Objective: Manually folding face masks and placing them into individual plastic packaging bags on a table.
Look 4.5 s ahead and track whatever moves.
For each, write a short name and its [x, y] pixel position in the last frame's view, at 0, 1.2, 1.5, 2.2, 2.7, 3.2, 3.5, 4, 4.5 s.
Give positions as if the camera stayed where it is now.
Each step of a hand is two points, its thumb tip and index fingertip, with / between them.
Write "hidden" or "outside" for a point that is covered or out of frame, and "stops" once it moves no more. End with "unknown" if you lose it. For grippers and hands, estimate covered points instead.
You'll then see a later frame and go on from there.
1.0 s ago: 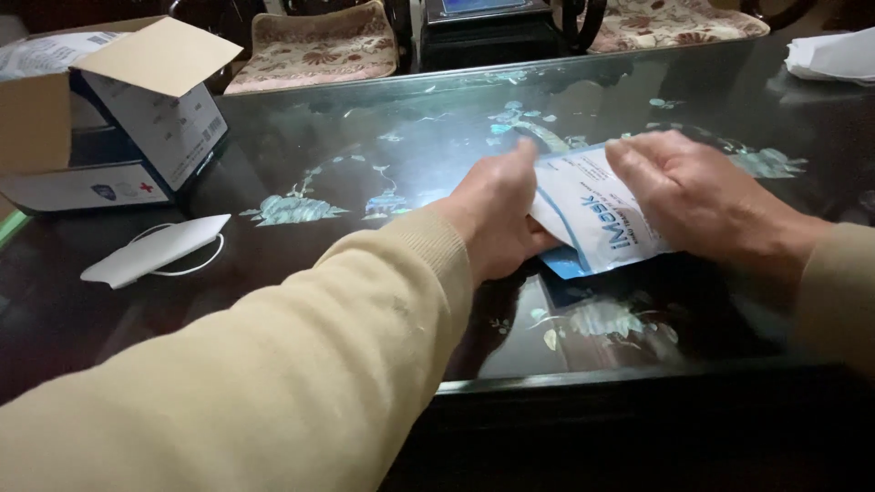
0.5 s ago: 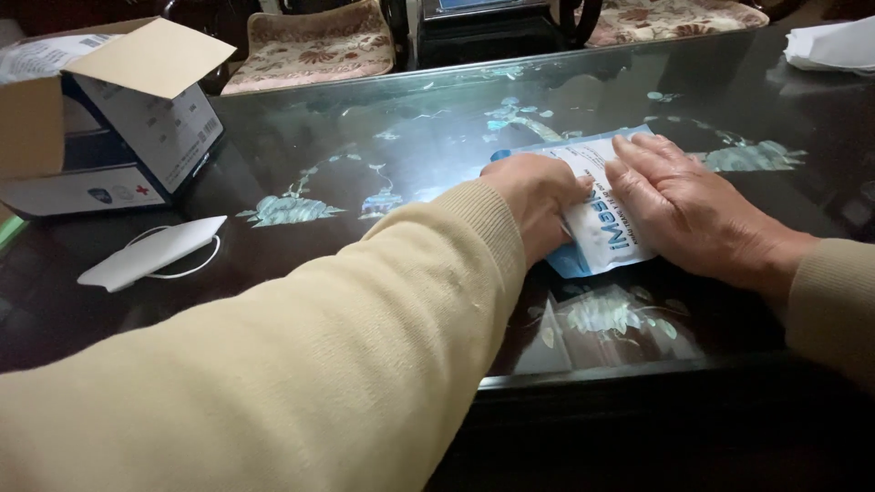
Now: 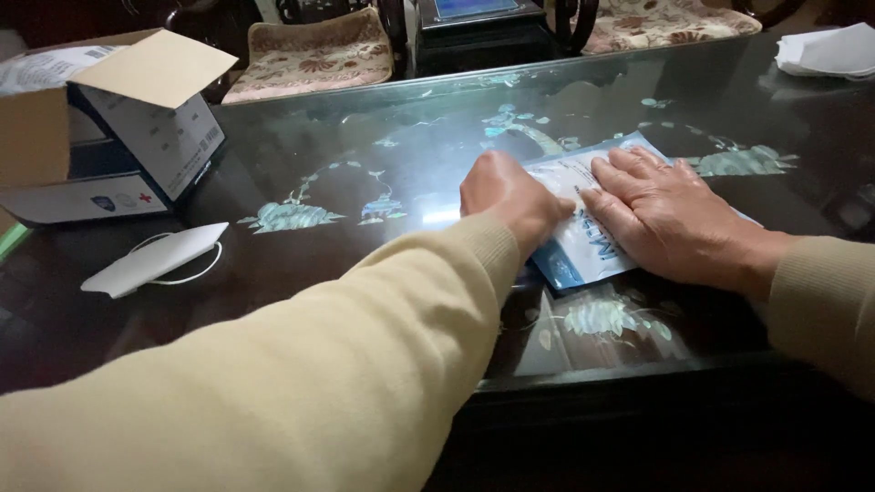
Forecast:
blue and white plastic mask bag: [608, 213] [675, 171] [670, 169] [682, 141] [682, 141] [682, 141] [682, 141] [682, 141] [637, 144]
white folded face mask: [157, 258] [157, 258] [151, 264] [201, 197] [489, 136] [503, 144] [511, 169] [495, 188] [507, 185]
left hand: [581, 203]/[530, 202] [145, 239]/[122, 240] [144, 278]/[135, 276] [184, 192]/[166, 185] [439, 106]/[453, 136] [493, 190]/[497, 188] [484, 185]/[488, 186] [482, 174]/[479, 176] [498, 177]/[498, 172]
right hand: [586, 191]/[590, 160] [685, 149]/[695, 134] [683, 150]/[697, 133] [693, 108]/[730, 110] [510, 159]/[508, 163] [512, 180]/[508, 184] [542, 143]/[518, 168] [537, 155]/[542, 152] [640, 149]/[652, 167]

